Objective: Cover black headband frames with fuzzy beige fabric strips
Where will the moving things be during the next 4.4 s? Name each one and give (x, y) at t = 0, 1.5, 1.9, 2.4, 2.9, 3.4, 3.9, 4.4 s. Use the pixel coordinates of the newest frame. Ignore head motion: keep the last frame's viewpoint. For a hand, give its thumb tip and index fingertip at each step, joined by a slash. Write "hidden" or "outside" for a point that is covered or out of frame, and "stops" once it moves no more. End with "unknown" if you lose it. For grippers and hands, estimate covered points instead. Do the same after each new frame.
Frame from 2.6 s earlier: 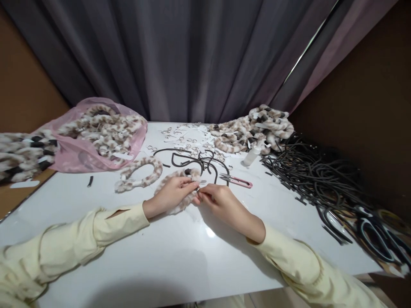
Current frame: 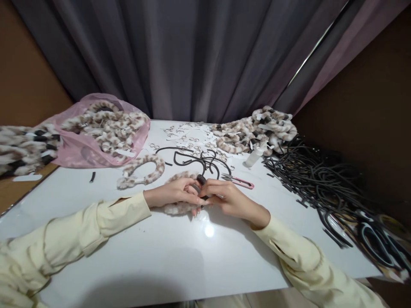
small translucent glue bottle: (254, 157) (254, 157) (254, 157) (254, 157) (256, 156) (243, 158) (235, 179) (228, 182)
left hand: (205, 203)/(203, 195) (206, 185)/(204, 197) (206, 184)/(205, 197) (205, 186)/(204, 198) (202, 179)/(202, 188) (202, 174)/(200, 184) stops
right hand: (207, 199)/(197, 203) (206, 194)/(203, 207) (220, 198)/(221, 200) (212, 195)/(212, 204) (253, 166)/(262, 167) (242, 161)/(243, 164) (222, 177)/(233, 180) (216, 179)/(224, 182)

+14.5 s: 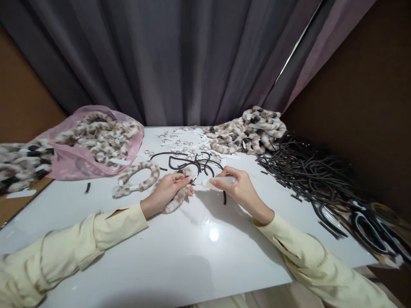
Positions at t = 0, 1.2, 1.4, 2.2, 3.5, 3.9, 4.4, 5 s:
fuzzy beige spotted headband: (178, 194) (177, 195) (177, 195) (177, 195) (177, 195) (177, 195) (177, 195) (175, 186)
small translucent glue bottle: (220, 182) (220, 178) (220, 178) (219, 178) (220, 178) (220, 178) (231, 168) (249, 157)
left hand: (195, 178)/(192, 185) (195, 177)/(192, 185) (195, 177)/(191, 185) (195, 177)/(191, 185) (194, 177)/(191, 185) (194, 178)/(192, 185) (194, 177)/(191, 185) (192, 166)/(189, 172)
right hand: (212, 179)/(220, 183) (208, 175)/(215, 178) (208, 176)/(214, 178) (208, 176)/(215, 178) (210, 175)/(216, 178) (210, 175)/(217, 179) (225, 164)/(233, 171) (237, 158)/(242, 156)

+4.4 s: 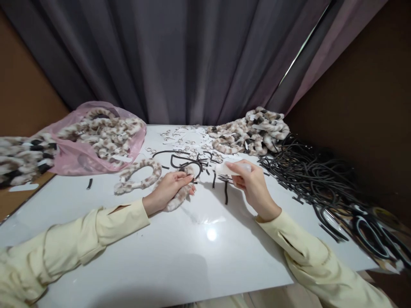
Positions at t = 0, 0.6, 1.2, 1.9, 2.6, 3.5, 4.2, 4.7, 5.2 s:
fuzzy beige spotted headband: (179, 193) (178, 184) (179, 189) (173, 185) (183, 181) (184, 192) (183, 186) (182, 181) (184, 181)
small translucent glue bottle: (234, 169) (251, 158) stops
pink-handled thread snips: (231, 181) (231, 181) (231, 181) (233, 168) (216, 175) (216, 179) (213, 179) (219, 174) (214, 179)
left hand: (197, 176)/(193, 184) (196, 165)/(192, 171) (196, 179)/(184, 185) (190, 182)/(182, 188) (192, 161)/(198, 167) (193, 167)/(204, 176) (197, 165)/(198, 175) (196, 164)/(196, 170) (195, 163)/(200, 169)
right hand: (228, 163)/(236, 171) (240, 158)/(244, 157) (253, 168)/(255, 174) (228, 168)/(231, 175) (213, 182)/(217, 181) (213, 187)/(211, 184) (209, 183)/(207, 182) (215, 182)/(214, 178) (210, 183)/(208, 182)

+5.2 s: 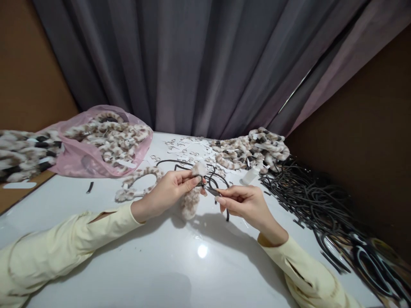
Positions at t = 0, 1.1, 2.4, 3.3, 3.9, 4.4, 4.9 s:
fuzzy beige spotted headband: (191, 196) (191, 197) (189, 202) (190, 204) (189, 196) (187, 196) (185, 194)
pink-handled thread snips: (222, 196) (219, 196) (219, 200) (218, 201) (209, 197) (206, 195) (211, 195)
left hand: (205, 179)/(208, 184) (203, 180)/(200, 192) (205, 179)/(198, 194) (207, 183)/(198, 200) (200, 177)/(195, 195) (201, 173)/(200, 185) (202, 169)/(202, 182)
right hand: (217, 200)/(214, 198) (215, 202)/(211, 198) (217, 204)/(216, 203) (216, 204)/(214, 202) (206, 196)/(206, 202) (203, 193)/(204, 203) (207, 197)/(213, 208)

